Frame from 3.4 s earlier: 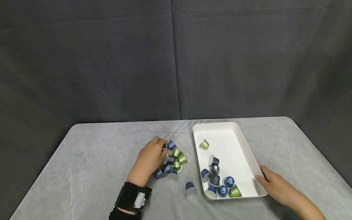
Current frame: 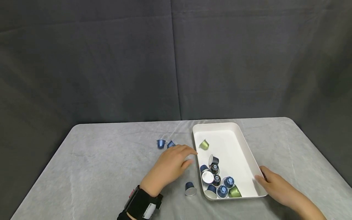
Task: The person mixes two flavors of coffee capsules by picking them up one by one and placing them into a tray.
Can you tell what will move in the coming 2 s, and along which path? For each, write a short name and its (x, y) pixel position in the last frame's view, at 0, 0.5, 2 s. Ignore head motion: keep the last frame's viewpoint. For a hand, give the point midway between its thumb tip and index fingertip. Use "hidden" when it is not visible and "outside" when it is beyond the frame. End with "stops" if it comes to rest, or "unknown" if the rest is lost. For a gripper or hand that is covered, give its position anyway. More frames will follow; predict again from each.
left hand: (194, 154) (175, 145) unknown

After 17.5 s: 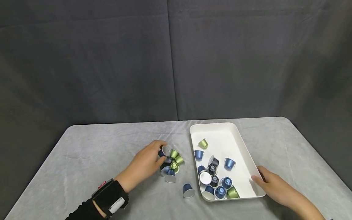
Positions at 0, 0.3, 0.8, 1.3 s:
dark blue coffee capsule: (163, 152) (173, 151) (183, 150) hidden
left hand: (168, 149) (179, 148) (188, 147) unknown

